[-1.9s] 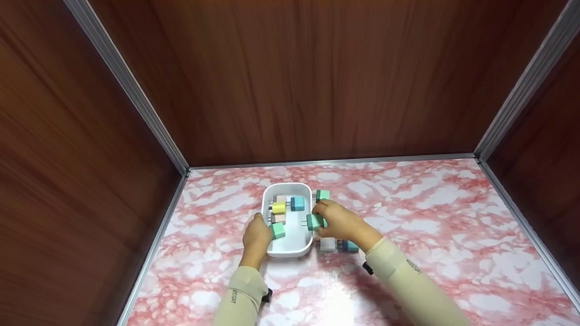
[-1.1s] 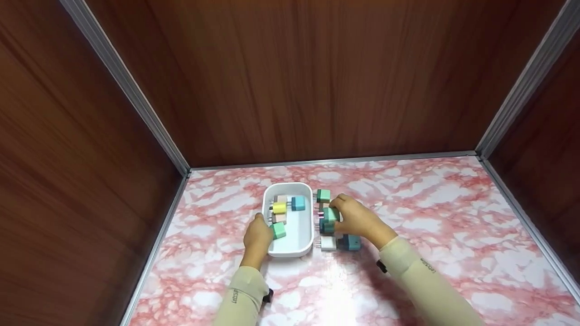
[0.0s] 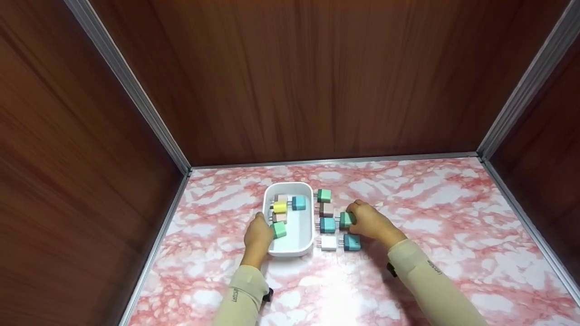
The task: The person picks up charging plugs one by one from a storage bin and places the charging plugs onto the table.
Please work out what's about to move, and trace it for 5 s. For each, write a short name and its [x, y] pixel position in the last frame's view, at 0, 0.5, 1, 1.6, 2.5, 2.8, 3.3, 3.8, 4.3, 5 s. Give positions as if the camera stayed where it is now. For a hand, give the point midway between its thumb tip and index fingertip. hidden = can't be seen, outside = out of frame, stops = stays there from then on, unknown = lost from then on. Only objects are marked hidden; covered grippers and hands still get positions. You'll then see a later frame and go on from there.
right hand: [353, 218] [354, 220] [355, 221] [354, 220] [353, 218] [349, 211] [338, 206] [317, 201] [301, 206] [289, 205]

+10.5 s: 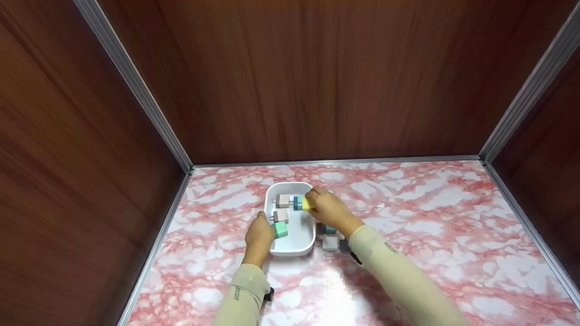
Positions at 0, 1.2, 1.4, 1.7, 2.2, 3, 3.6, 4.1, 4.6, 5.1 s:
yellow charging plug: [308, 204] [331, 197] [335, 197] [341, 200] [345, 205] [345, 208] stops
right hand: [312, 202] [337, 194] [340, 195] [344, 196] [348, 201] [348, 206] [347, 206] [347, 207] [347, 205] [337, 194]

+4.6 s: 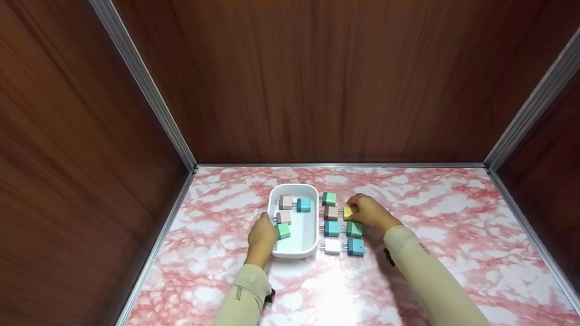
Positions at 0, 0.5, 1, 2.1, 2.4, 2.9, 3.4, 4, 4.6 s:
right hand: [350, 209] [341, 198] [318, 196] [302, 200] stops

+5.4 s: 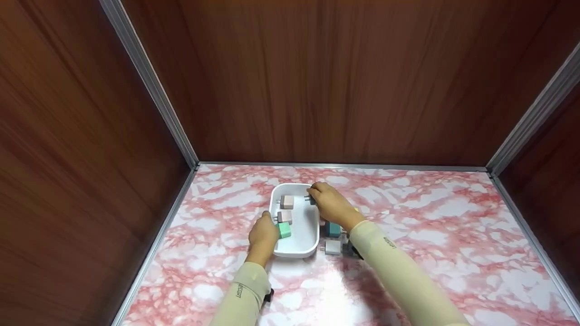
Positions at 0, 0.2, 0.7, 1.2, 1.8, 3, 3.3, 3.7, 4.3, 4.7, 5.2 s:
blue charging plug: [314, 199] [317, 198] [324, 196] [331, 196] [340, 196] [344, 200] [344, 201] [345, 200] stops
right hand: [315, 192] [320, 192] [327, 191] [337, 192] [343, 191] [349, 197] [349, 198] [349, 196] [351, 196] [351, 193] [345, 190]

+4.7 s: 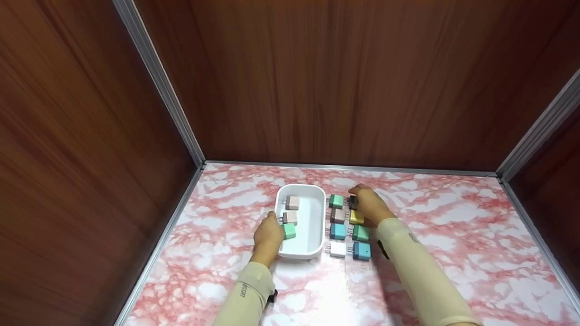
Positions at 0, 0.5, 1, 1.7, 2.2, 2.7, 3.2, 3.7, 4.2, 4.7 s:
right hand: [357, 195] [351, 193] [341, 190] [320, 194] [310, 198] [306, 199] [302, 202] [302, 206] [308, 202] [309, 203]

